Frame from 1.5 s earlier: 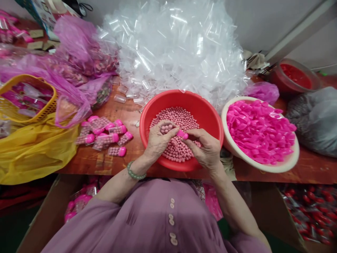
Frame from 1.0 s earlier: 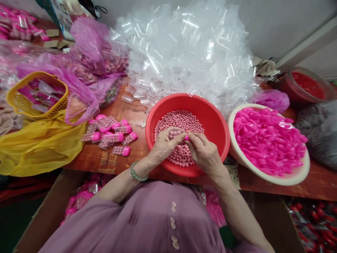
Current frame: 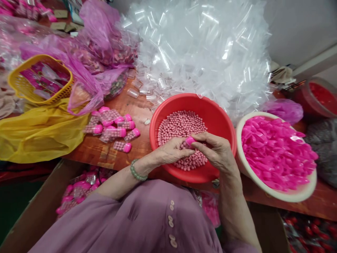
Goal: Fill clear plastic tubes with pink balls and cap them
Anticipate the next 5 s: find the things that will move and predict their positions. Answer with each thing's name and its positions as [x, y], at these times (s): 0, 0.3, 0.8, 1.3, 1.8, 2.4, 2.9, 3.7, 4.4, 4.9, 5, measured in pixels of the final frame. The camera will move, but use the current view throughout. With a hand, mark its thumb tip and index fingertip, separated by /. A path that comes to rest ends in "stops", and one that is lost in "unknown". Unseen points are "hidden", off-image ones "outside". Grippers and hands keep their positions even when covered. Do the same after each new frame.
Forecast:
pink plastic cap: [190, 141] [190, 140] [188, 138] [187, 136] [187, 134] [193, 137] [193, 139] [194, 140] [192, 141] [190, 143] [189, 146]
left hand: [203, 152]/[190, 153] [201, 149]/[188, 154] [198, 146]/[189, 152] [200, 144]/[192, 148] [196, 140]/[192, 148] [196, 130]/[195, 148] [197, 134]/[189, 152] [206, 154]/[195, 153] [192, 152]/[192, 153] [190, 154]/[193, 154] [190, 156]/[194, 157]
right hand: [192, 144]/[189, 139] [185, 155]/[187, 136] [179, 151]/[186, 129] [178, 151]/[185, 127] [178, 157]/[186, 125] [195, 142]/[194, 130] [200, 140]/[196, 133] [199, 146]/[193, 134] [189, 143]/[186, 138] [187, 145]/[185, 138] [187, 148]/[183, 141]

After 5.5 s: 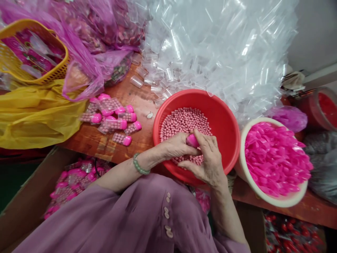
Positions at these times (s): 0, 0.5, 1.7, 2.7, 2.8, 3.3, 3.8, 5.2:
clear plastic tube: [190, 148] [189, 148] [181, 147] [96, 110] stops
pink plastic cap: [192, 141] [196, 141] [186, 139] [106, 112] stops
clear plastic tube: hidden hidden hidden hidden hidden [167, 103] [182, 133] [186, 122]
left hand: [201, 155]/[195, 152] [201, 123]/[208, 148] [187, 126]/[182, 140] [158, 94]/[160, 90] unknown
right hand: [181, 156]/[194, 129] [184, 151]/[199, 131] [180, 145]/[186, 132] [182, 145]/[183, 150] [182, 146]/[183, 150] [192, 138]/[195, 128] [192, 136]/[187, 131] [185, 130]/[182, 125]

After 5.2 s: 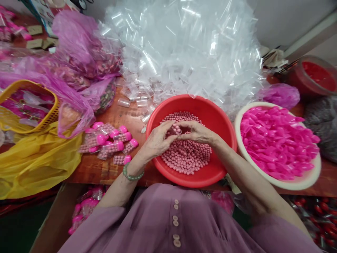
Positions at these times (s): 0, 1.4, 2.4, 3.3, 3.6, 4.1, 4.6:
clear plastic tube: [175, 129] [193, 135] [194, 135] [189, 139] [184, 139] [180, 142] [186, 140]
pink plastic cap: hidden hidden hidden [213, 135] [207, 137] [191, 140] [199, 127]
left hand: [177, 135]/[179, 124] [195, 139]/[190, 135] [195, 141]/[197, 124] [200, 141]/[191, 134] [198, 140]/[191, 132] [196, 142]/[190, 138] [199, 144]/[194, 138]
right hand: [176, 138]/[173, 133] [190, 140]/[197, 138] [245, 146]/[246, 148] [211, 133]/[218, 123] [207, 135]/[213, 127] [192, 143]/[187, 133] [199, 128]/[198, 119]

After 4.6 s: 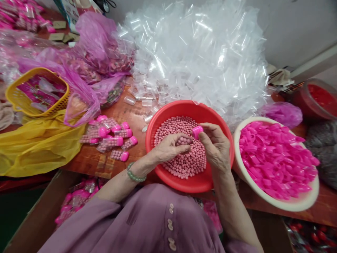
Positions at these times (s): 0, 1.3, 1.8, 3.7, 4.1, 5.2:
clear plastic tube: [184, 141] [179, 145] [178, 150] [121, 136] stops
pink plastic cap: [197, 131] [183, 137] [183, 140] [129, 135] stops
clear plastic tube: hidden hidden hidden [177, 141] [183, 146] [182, 141]
left hand: [197, 149]/[193, 143] [194, 147]/[187, 153] [185, 127]/[186, 144] [183, 145]/[181, 143] [186, 154]/[187, 142] [189, 150]/[190, 141]
right hand: [199, 133]/[198, 125] [178, 150]/[183, 129] [175, 152]/[182, 132] [188, 151]/[188, 148] [243, 149]/[249, 151] [281, 160]/[287, 163]

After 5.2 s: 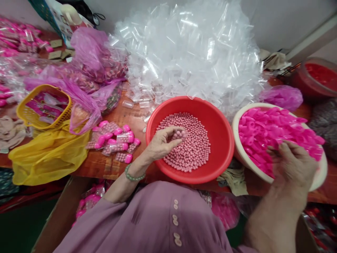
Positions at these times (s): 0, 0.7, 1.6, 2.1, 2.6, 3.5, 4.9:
clear plastic tube: [179, 134] [176, 138] [179, 139] [176, 138] [175, 139] [174, 139] [179, 141]
pink plastic cap: hidden [189, 137] [190, 150] [189, 150] [191, 146] [186, 145] [182, 131]
left hand: [186, 142]/[187, 134] [189, 146]/[184, 139] [188, 151]/[185, 135] [186, 146]/[182, 134] [187, 147]/[182, 136] [187, 146]/[182, 135] [187, 149]/[190, 144]
right hand: [281, 142]/[288, 144] [196, 144]/[193, 141] [198, 152]/[193, 153] [190, 158]/[189, 150] [198, 150]/[197, 145] [186, 149]/[183, 153] [182, 132]/[180, 127]

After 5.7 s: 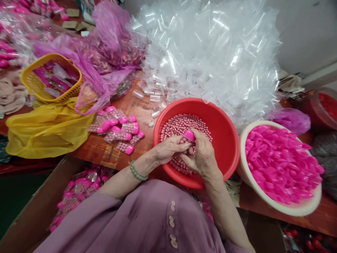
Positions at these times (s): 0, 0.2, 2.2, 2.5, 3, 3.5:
clear plastic tube: [185, 143] [185, 145] [162, 140] [115, 122] hidden hidden
pink plastic cap: [190, 136] [189, 138] [167, 134] [124, 120] hidden hidden
left hand: [195, 145]/[191, 151] [193, 148]/[190, 152] [158, 125]/[160, 134] [129, 117]/[126, 113] [158, 113]/[159, 111] [177, 138]/[181, 124]
right hand: [179, 150]/[188, 129] [181, 150]/[189, 132] [170, 149]/[171, 131] [175, 148]/[174, 142] [179, 147]/[178, 148] [182, 142]/[184, 127]

